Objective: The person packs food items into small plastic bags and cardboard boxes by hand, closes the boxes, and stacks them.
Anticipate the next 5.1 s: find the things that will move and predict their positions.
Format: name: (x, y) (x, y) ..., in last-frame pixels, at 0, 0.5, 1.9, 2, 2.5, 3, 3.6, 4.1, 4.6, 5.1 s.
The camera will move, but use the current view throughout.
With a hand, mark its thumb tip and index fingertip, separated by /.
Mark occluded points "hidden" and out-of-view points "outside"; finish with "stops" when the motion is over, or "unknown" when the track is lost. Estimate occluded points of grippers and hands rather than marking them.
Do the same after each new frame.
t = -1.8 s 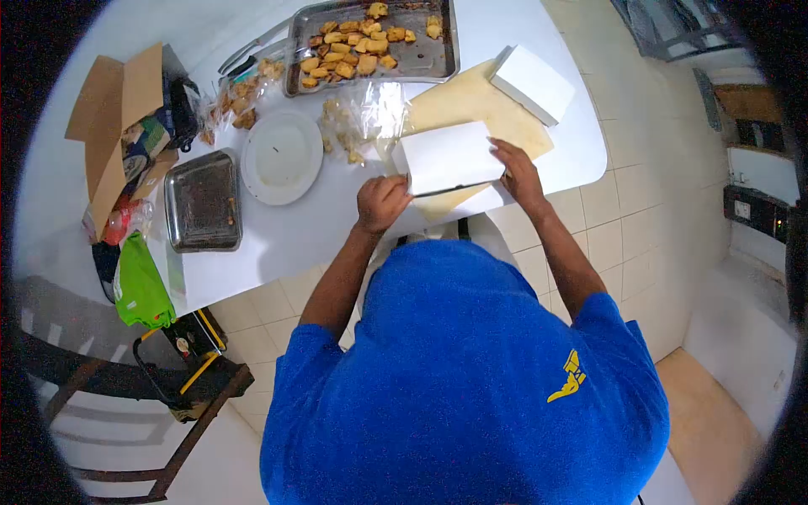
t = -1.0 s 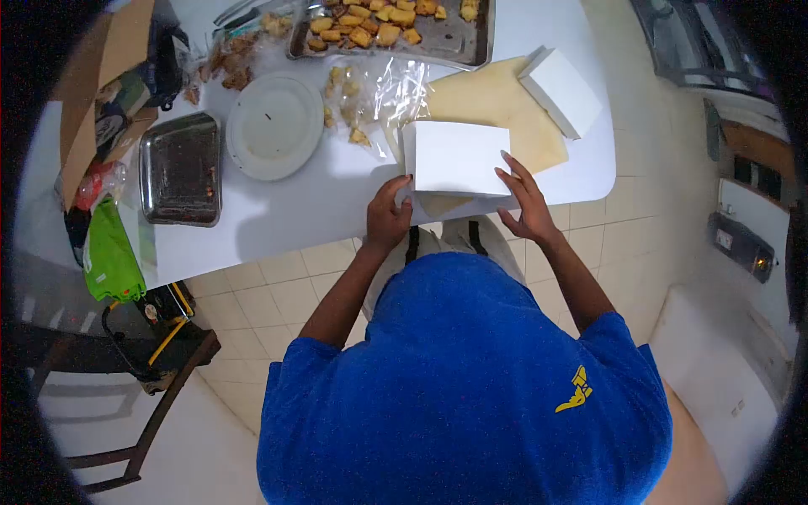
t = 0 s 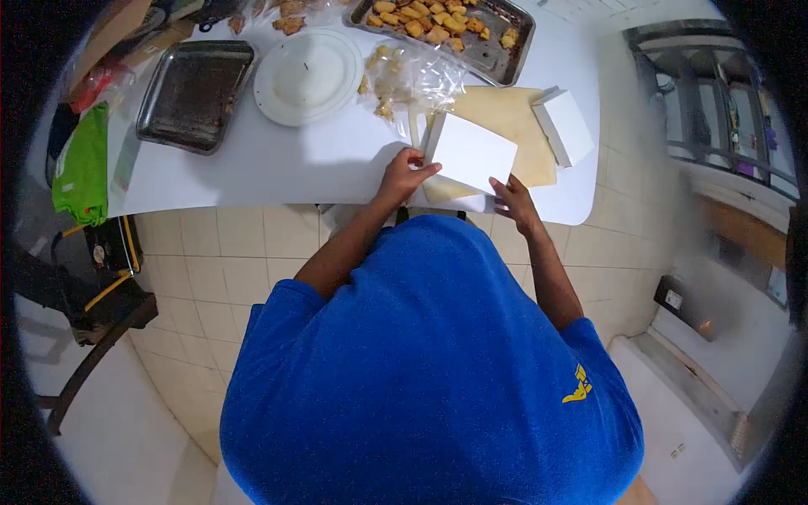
white cardboard food box: (472, 154) (473, 152) hidden hidden outside outside outside outside outside outside
right hand: (492, 179)/(496, 176) (494, 182)/(495, 178) (605, 167)/(608, 160) (601, 171)/(602, 164) (596, 147)/(597, 143) (594, 136)/(597, 132) unknown

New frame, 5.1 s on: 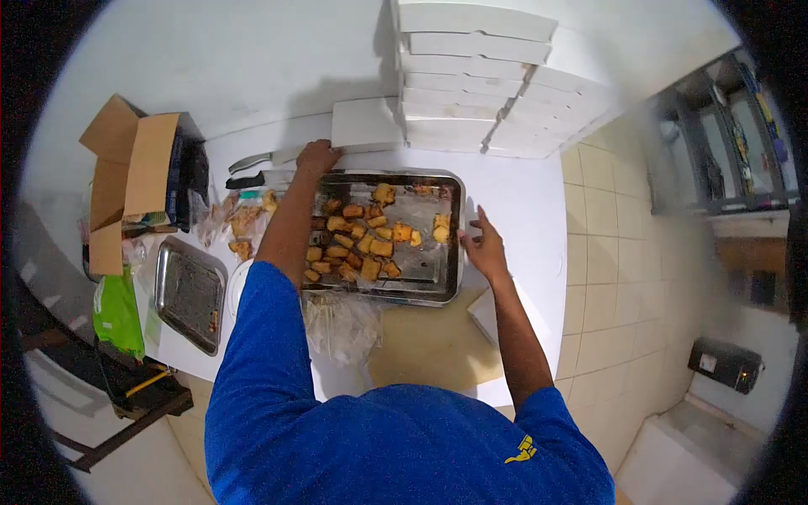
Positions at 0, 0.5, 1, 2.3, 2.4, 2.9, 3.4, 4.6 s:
white cardboard food box: (490, 316) (489, 331) (438, 353) (427, 349) (426, 354) (460, 342) (438, 382) (438, 382)
left hand: (342, 151)/(329, 146) (327, 310)/(333, 306) (378, 378)/(383, 371) (390, 373)/(391, 364) (390, 371)/(390, 364) (353, 373)/(360, 368) (335, 381)/(349, 376) (241, 277)/(239, 274)
right hand: (462, 235)/(481, 207) (470, 373)/(509, 325) (408, 385)/(452, 353) (401, 394)/(435, 358) (406, 401)/(436, 364) (504, 404)/(505, 384) (370, 428)/(377, 412) (402, 365)/(408, 354)

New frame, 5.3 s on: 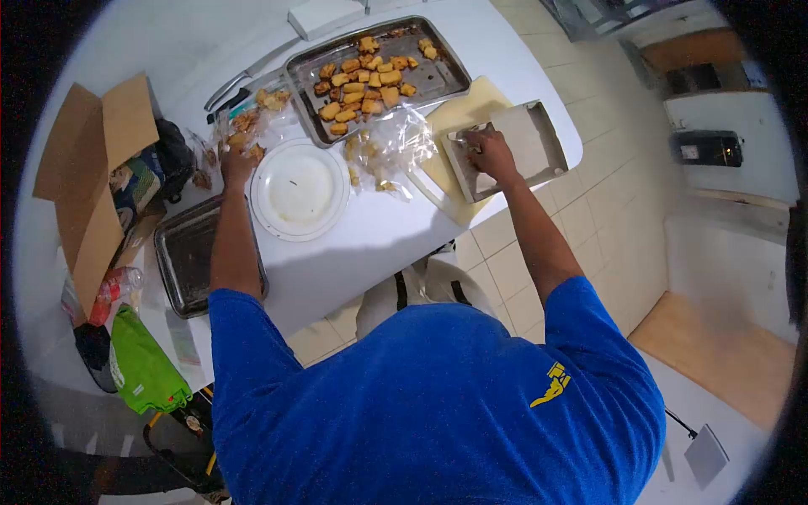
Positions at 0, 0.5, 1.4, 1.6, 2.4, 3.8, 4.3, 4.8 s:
small plastic bag of brown food: (250, 153) (240, 152) (435, 261) (416, 241) (388, 215) (400, 225) (428, 207) (441, 197)
left hand: (256, 154)/(244, 144) (247, 160)/(237, 158) (414, 267)/(399, 259) (385, 239)/(371, 224) (368, 220)/(371, 216) (387, 228)/(381, 222) (416, 214)/(401, 199) (429, 206)/(425, 188)
right hand: (472, 152)/(466, 137) (458, 147)/(458, 131) (418, 235)/(402, 229) (400, 221)/(383, 214) (395, 202)/(384, 196) (407, 218)/(396, 212) (420, 217)/(406, 203) (441, 194)/(424, 182)

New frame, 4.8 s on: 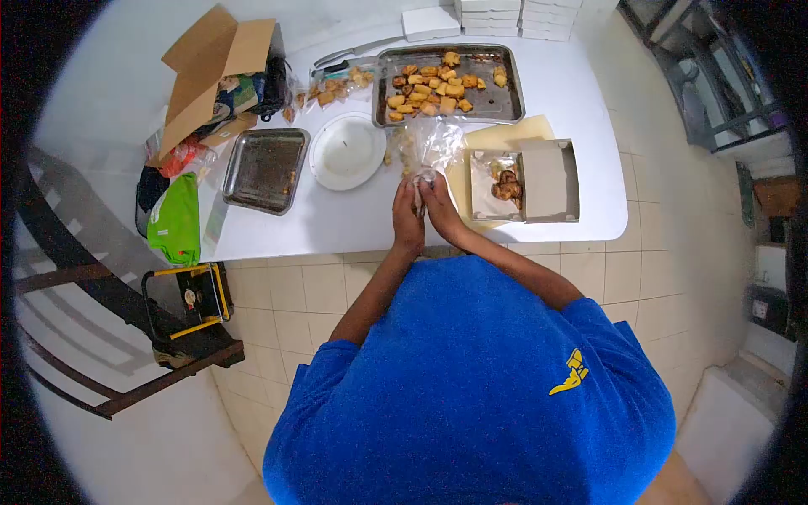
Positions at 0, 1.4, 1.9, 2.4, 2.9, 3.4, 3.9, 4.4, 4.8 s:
white cardboard food box: (523, 183) (523, 183) (523, 183) (523, 183) (525, 180) (511, 169) (502, 192) (496, 197) (498, 197)
small plastic bag of brown food: (422, 184) (480, 208) (497, 194) (488, 208) (503, 210) hidden hidden hidden hidden
left hand: (406, 186)/(416, 174) (474, 207)/(469, 189) (487, 197)/(491, 182) (478, 214)/(479, 198) (495, 215)/(494, 202) (524, 218)/(523, 212) (474, 179)/(481, 153) (445, 189)/(465, 175) (474, 194)/(466, 183)
right hand: (423, 183)/(422, 172) (501, 214)/(496, 197) (510, 206)/(506, 195) (505, 218)/(496, 214) (554, 205)/(592, 188) (557, 193)/(571, 156) (538, 222)/(542, 191) (522, 240)/(515, 213) (509, 239)/(519, 219)

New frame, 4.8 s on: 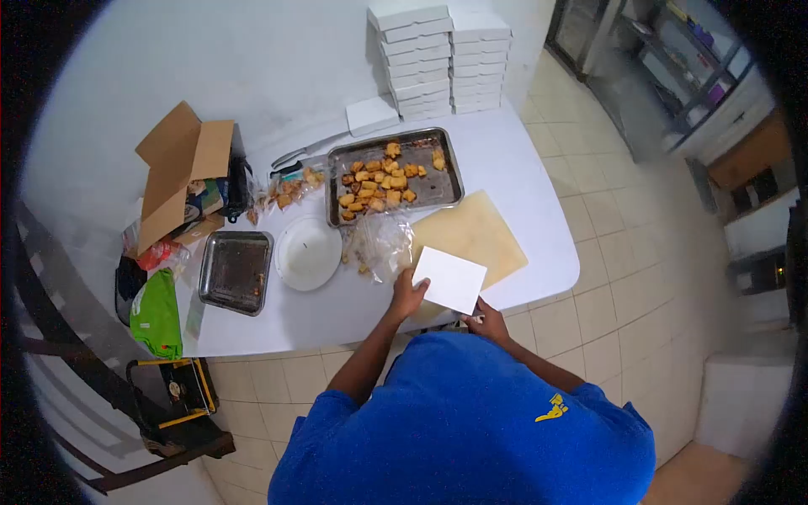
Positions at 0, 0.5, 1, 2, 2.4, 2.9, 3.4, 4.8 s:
white cardboard food box: (448, 279) (413, 247) (355, 105) (369, 110) stops
white cardboard food box: (480, 23) (480, 23) (480, 23) (476, 21) (507, 30) (479, 217) (457, 253) (459, 233)
left hand: (426, 280)/(417, 271) (375, 259)/(372, 257) (334, 113)/(327, 120) (309, 245)/(307, 240) (291, 259)/(291, 256) (367, 264)/(368, 260) (410, 305)/(412, 300) (431, 302)/(434, 279)
right hand: (462, 316)/(471, 295) (454, 287)/(456, 265) (460, 217)/(456, 215) (486, 16)/(499, 32) (529, 30)/(533, 38) (507, 221)/(520, 218) (470, 276)/(508, 247) (468, 180)/(465, 173)

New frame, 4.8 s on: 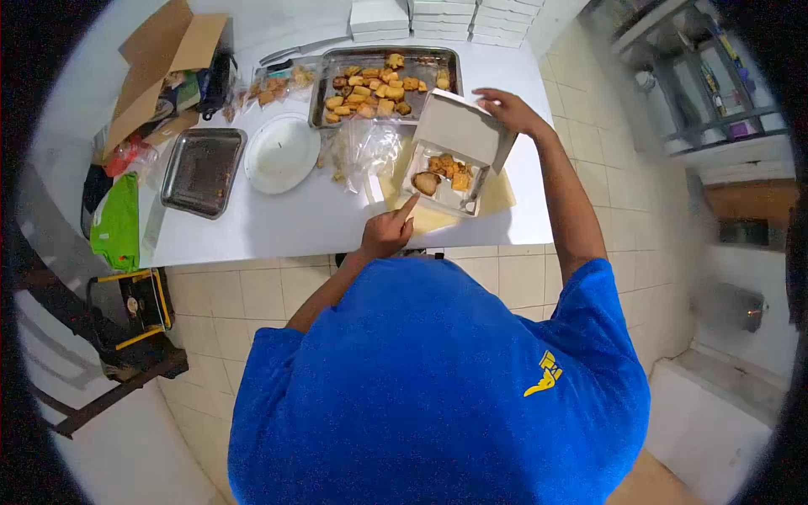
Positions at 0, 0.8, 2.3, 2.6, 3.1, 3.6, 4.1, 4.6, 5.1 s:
small plastic bag of yellowish food: hidden hidden (301, 205) (305, 202) (304, 210) (308, 210) (276, 209) (281, 212) (307, 216)
left hand: (409, 222)/(416, 197) (388, 218)/(396, 187) (298, 203)/(306, 196) (294, 199)/(302, 196) (295, 212)/(303, 206) (291, 195)/(296, 196) (256, 210)/(256, 210) (263, 198)/(264, 200) (285, 222)/(291, 213)
right hand: (477, 100)/(474, 95) (475, 110)/(476, 90) (307, 202)/(311, 195) (308, 216)/(312, 201) (312, 219)/(324, 196) (333, 204)/(339, 199) (297, 219)/(295, 213) (303, 197)/(310, 179) (325, 226)/(335, 199)

